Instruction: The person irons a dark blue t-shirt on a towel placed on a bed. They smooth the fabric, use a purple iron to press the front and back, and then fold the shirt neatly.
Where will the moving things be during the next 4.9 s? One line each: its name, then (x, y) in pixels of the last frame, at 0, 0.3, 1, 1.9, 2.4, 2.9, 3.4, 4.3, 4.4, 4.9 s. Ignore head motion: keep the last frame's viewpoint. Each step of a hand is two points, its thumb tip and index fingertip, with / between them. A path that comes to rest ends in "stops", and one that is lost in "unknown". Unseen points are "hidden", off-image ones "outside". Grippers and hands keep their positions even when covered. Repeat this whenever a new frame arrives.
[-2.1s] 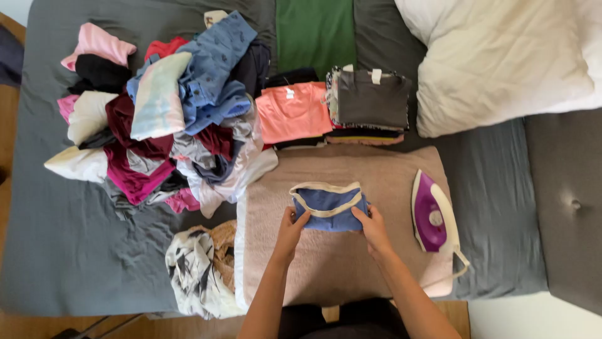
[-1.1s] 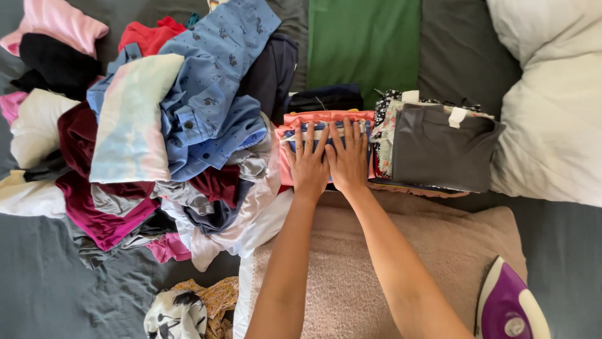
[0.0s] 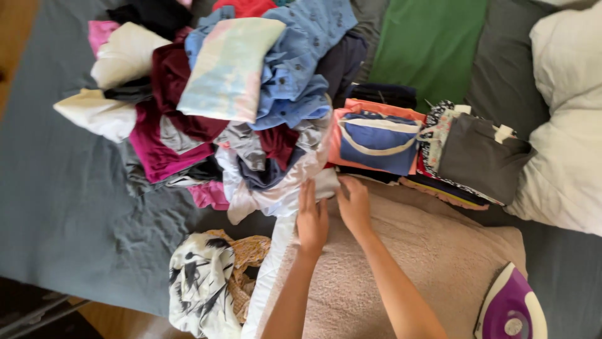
dark blue printed t-shirt: (266, 175) (266, 175) (293, 220) outside outside outside outside outside outside outside
left hand: (326, 200)/(315, 180) (264, 203)/(250, 189) (296, 263)/(269, 225) outside outside outside outside outside outside outside
right hand: (334, 187)/(337, 179) (267, 183)/(271, 173) (292, 287)/(296, 280) outside outside outside outside outside outside outside

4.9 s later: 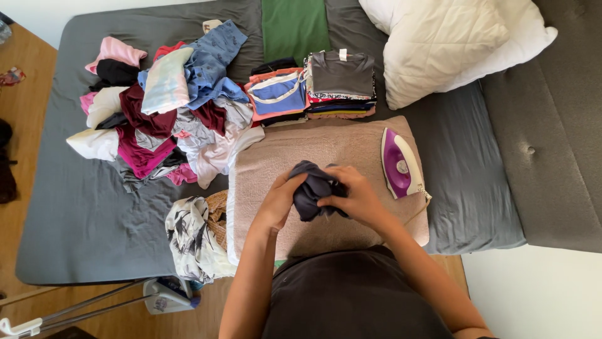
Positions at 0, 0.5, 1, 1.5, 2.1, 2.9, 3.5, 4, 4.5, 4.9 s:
dark blue printed t-shirt: (316, 192) (326, 188) (311, 188) (326, 179) (324, 180) (305, 200) (306, 188) (306, 195) (300, 179) (299, 184)
left hand: (306, 173)/(312, 166) (297, 177)/(302, 175) (328, 194)/(311, 163) (309, 167)/(317, 169) (311, 186)/(311, 176) (320, 193)/(315, 181) (329, 204)/(302, 179) (302, 178)/(309, 167) (263, 168)/(265, 157) (272, 170)/(276, 156)
right hand: (315, 205)/(320, 175) (342, 166)/(341, 160) (318, 181)/(328, 189) (324, 181)/(335, 144) (338, 159)/(339, 145) (315, 192)/(311, 190) (327, 180)/(324, 179) (322, 192)/(318, 184) (321, 203)/(326, 211) (315, 189)/(314, 187)

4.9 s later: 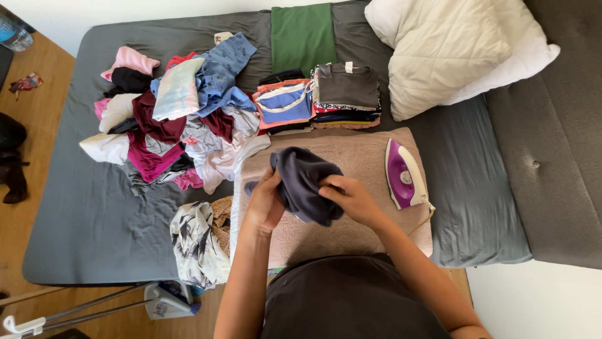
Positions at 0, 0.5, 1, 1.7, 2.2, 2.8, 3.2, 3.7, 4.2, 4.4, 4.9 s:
dark blue printed t-shirt: (305, 185) (302, 190) (315, 178) (321, 190) (323, 199) (298, 193) (299, 180) (331, 184) (328, 171) (335, 176) (335, 189)
left hand: (279, 170)/(284, 158) (269, 169)/(273, 163) (347, 205)/(319, 178) (312, 181)/(294, 154) (294, 164)/(299, 173) (278, 157)/(283, 166) (266, 164)/(252, 134) (304, 171)/(309, 174) (323, 191)/(313, 184) (307, 171)/(306, 174) (336, 217)/(314, 208)
right hand: (320, 190)/(319, 189) (327, 185)/(332, 186) (332, 170)/(337, 177) (336, 173)/(332, 165) (339, 173)/(347, 150) (296, 227)/(295, 201) (333, 172)/(326, 179) (328, 178)/(333, 167) (348, 144)/(340, 156) (326, 200)/(331, 161) (348, 151)/(350, 174)

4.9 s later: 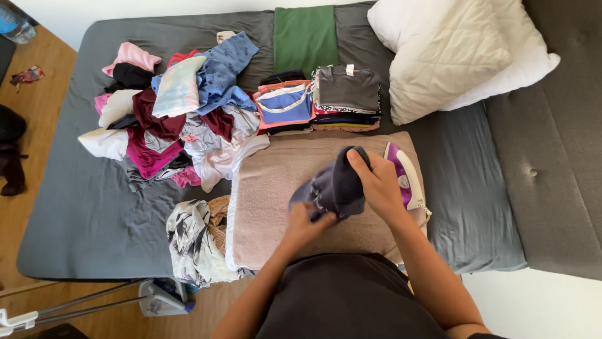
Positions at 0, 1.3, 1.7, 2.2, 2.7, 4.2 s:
dark blue printed t-shirt: (334, 188) (314, 207) (318, 206) (332, 191) (332, 189) (312, 196)
left hand: (334, 217)/(312, 208) (281, 196)/(269, 177) (298, 226)/(298, 218) (255, 196)/(254, 184) (248, 200)/(248, 191) (259, 237)/(236, 248)
right hand: (348, 150)/(350, 174) (358, 199)/(359, 182) (363, 190)/(363, 183) (413, 160)/(416, 159) (430, 158)/(440, 159) (379, 224)/(387, 228)

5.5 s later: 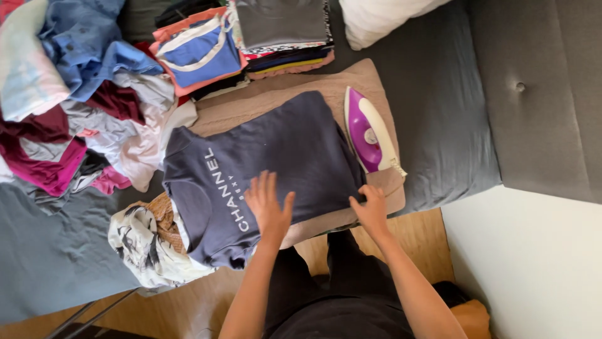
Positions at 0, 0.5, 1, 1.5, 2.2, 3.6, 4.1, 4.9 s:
dark blue printed t-shirt: (268, 174) (253, 166) (271, 168) (259, 173) stops
purple and white iron: (370, 133) (370, 133) (370, 133) (370, 133) (370, 133) (283, 132) (314, 167) (311, 192)
left hand: (294, 195)/(273, 173) (321, 184)/(328, 171) (296, 73)/(297, 69) (282, 165)/(266, 148) (274, 204)/(245, 193) (262, 175)/(249, 159) stops
right hand: (350, 198)/(357, 195) (340, 207)/(347, 205) (349, 207)/(352, 203) (321, 205)/(317, 188) (322, 194)/(328, 173) (268, 126)/(268, 106) (305, 171)/(305, 151) (302, 202)/(305, 177)

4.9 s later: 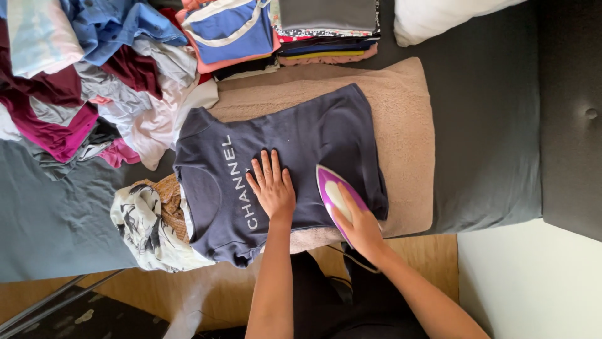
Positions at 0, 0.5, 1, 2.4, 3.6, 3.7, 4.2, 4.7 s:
dark blue printed t-shirt: (282, 171) (282, 171) (282, 171) (318, 167) (317, 173) (317, 175) (318, 165) (320, 167)
purple and white iron: (344, 203) (326, 182) (312, 210) (336, 212) (313, 223) (321, 219) (271, 238) (338, 213)
left hand: (285, 171)/(274, 152) (283, 172)/(273, 152) (234, 231)/(208, 225) (226, 245)/(222, 245) (263, 270)/(264, 259) (275, 284)/(264, 268) (229, 244)/(228, 245) (241, 231)/(233, 234)
right hand: (332, 213)/(338, 185) (308, 192)/(315, 164) (299, 226)/(292, 205) (324, 226)/(319, 200) (292, 257)/(285, 246) (305, 247)/(304, 221) (262, 260)/(248, 244) (331, 222)/(329, 202)

